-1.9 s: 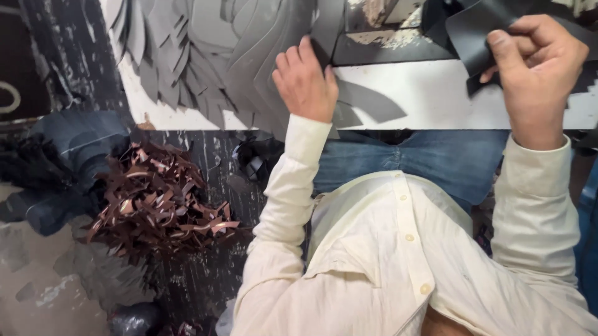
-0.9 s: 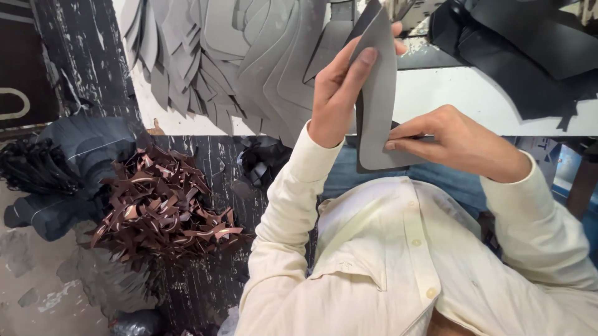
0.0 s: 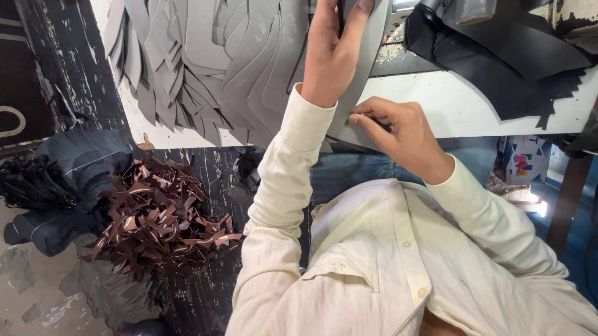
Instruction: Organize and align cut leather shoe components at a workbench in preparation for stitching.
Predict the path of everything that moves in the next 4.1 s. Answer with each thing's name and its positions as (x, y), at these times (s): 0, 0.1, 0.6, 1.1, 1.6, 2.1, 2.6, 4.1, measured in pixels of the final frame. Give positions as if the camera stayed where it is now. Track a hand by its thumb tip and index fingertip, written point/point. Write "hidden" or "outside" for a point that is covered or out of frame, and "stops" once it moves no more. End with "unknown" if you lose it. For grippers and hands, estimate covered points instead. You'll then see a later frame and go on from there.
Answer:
grey curved leather piece: (359, 79) (361, 80) (367, 89) (385, 51) (413, 31) (381, 71) (374, 51) hidden
black curved leather piece: (347, 69) (348, 63) (349, 28) (412, 79) (412, 54) (362, 26) (349, 39) hidden
left hand: (367, 11)/outside (374, 18)/outside (378, 18)/outside (383, 65)/(369, 35) (378, 14)/outside (377, 17)/outside (368, 36)/outside (291, 84)/(272, 75)
right hand: (358, 120)/(355, 117) (360, 115)/(358, 112) (379, 92)/(378, 88) (416, 38)/(417, 31) (444, 27)/(446, 18) (399, 61)/(396, 59) (397, 48)/(392, 47) (506, 14)/(502, 18)

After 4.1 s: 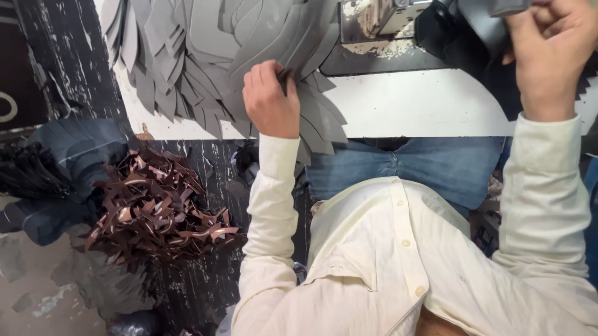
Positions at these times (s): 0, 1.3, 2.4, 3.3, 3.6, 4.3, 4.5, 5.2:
grey curved leather piece: (304, 56) (382, 77) (370, 75) (403, 43) (423, 20) (393, 51) (388, 45) (396, 9)
black curved leather piece: (488, 26) hidden (354, 21) (426, 70) (441, 48) (371, 14) (368, 7) (362, 8)
left hand: (294, 76)/(276, 66) (383, 46)/(381, 0) (392, 16)/outside (393, 52)/(380, 19) (399, 21)/outside outside (384, 2)/outside (391, 8)/outside
right hand: (517, 11)/(512, 15) (371, 134)/(362, 129) (372, 106)/(370, 104) (438, 27)/(441, 20) (469, 9)/outside (410, 45)/(404, 47) (408, 38)/(403, 39) (414, 18)/(412, 15)

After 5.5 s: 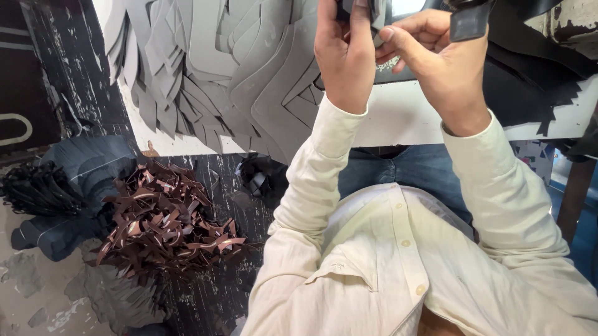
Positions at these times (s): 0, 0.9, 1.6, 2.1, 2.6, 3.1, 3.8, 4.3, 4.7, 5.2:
grey curved leather piece: hidden (286, 82) (336, 78) (361, 96) (358, 83) (349, 83) (356, 89) (367, 71) (392, 41) (379, 64)
black curved leather piece: hidden (479, 38) (375, 110) (337, 75) (335, 57) (334, 38) (371, 124) (389, 97) (407, 66) (346, 18)
left hand: (362, 1)/outside (278, 104)/(259, 93) (328, 95)/(338, 86) (363, 63)/(358, 28) (364, 44)/(362, 15) (376, 43)/outside (370, 15)/outside (373, 83)/(357, 51) (372, 47)/(357, 20) (360, 10)/outside
right hand: (393, 30)/(390, 33) (501, 26)/(514, 19) (355, 110)/(347, 101) (360, 145)/(352, 139) (342, 135)/(339, 135) (349, 116)/(345, 111) (368, 93)/(366, 87) (390, 61)/(388, 54) (432, 29)/(432, 21) (392, 56)/(394, 52)

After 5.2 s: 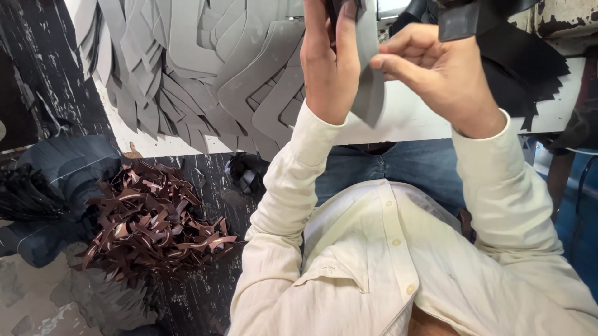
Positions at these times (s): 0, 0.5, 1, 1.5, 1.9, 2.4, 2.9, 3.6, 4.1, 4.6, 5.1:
grey curved leather piece: (368, 65) (352, 57) (351, 43) (356, 27) outside hidden hidden hidden hidden hidden hidden
black curved leather piece: (334, 19) (328, 38) (323, 40) (326, 23) (326, 1) hidden hidden hidden hidden hidden hidden
grey curved leather piece: hidden hidden hidden hidden hidden hidden hidden (318, 90) (350, 100) (358, 78) (360, 72)
black curved leather piece: hidden hidden hidden hidden hidden hidden hidden (497, 59) (383, 117) (413, 108) (415, 95)
stack of black leather pieces: (514, 65) (514, 65) (514, 65) (514, 65) (514, 65) (467, 37) (491, 53) (505, 39) stops
left hand: (348, 10)/outside (345, 32)/(340, 2) (343, 43)/(340, 12) (348, 22)/(343, 5) outside (353, 80)/(341, 58) (399, 90)/(399, 73) (325, 115)/(322, 106) (354, 124)/(353, 115) (357, 109)/(353, 102) (360, 95)/(357, 86)
right hand: (381, 58)/(383, 54) (371, 55)/(369, 55) (370, 40)/(367, 39) (369, 32)/(369, 37) (389, 30)/(384, 34) (494, 33)/(492, 6) (509, 39)/(528, 27) (485, 92)/(477, 87) outside unknown

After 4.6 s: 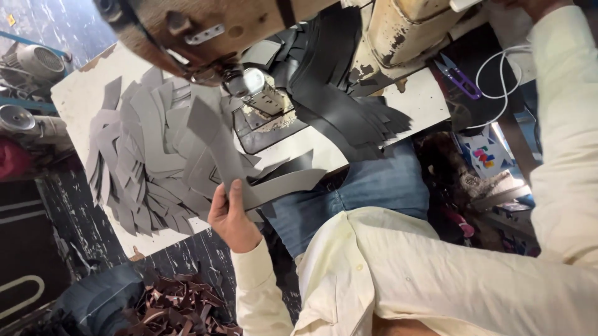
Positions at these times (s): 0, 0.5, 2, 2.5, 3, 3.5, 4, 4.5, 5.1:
grey curved leather piece: (229, 163) (221, 161) (250, 184) (249, 168) (247, 187) (252, 163) (244, 169) (238, 171) (242, 166)
black curved leather piece: (285, 168) (275, 160) (240, 191) (227, 154) (263, 236) (258, 227) (252, 218) (247, 209) (257, 192)
left hand: (236, 184)/(234, 180) (227, 176)/(225, 170) (215, 163)/(234, 148) (226, 153)/(208, 127) (212, 150)/(213, 143) (237, 139)/(230, 125) (226, 121)/(228, 118) (238, 134)/(219, 117) (235, 122)/(215, 106)

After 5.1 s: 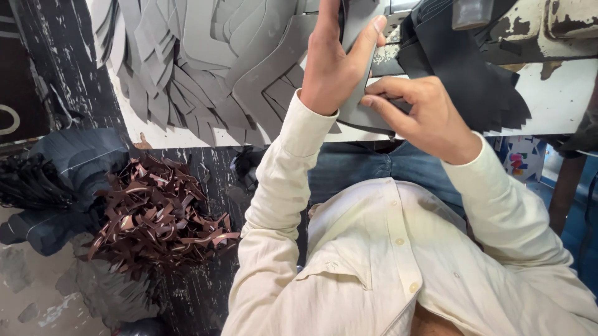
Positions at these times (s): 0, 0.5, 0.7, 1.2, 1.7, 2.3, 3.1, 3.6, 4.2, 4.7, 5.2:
grey curved leather piece: (360, 89) (371, 61) (389, 52) (405, 37) (372, 52) (365, 32) hidden hidden hidden hidden hidden
black curved leather piece: (364, 129) (397, 92) (408, 78) (404, 61) (349, 28) (341, 29) hidden hidden hidden hidden hidden
grey curved leather piece: hidden hidden hidden hidden hidden hidden hidden hidden (281, 65) (274, 105) (345, 125)
black curved leather piece: hidden hidden hidden hidden hidden hidden hidden hidden (455, 60) (380, 78) (330, 146)
left hand: (380, 23)/outside (376, 71)/(362, 34) (379, 64)/(364, 31) (364, 17)/outside (364, 11)/outside (357, 30)/outside outside unknown
right hand: (371, 102)/(368, 96) (395, 60)/(394, 46) (415, 38)/(413, 32) (435, 31)/(433, 22) (384, 66)/(379, 63) (384, 44)/(377, 44) (440, 89)/(469, 31) (479, 66)/(496, 38) (465, 64)/(469, 59) (393, 82)/(389, 81) (375, 158)/(363, 148)

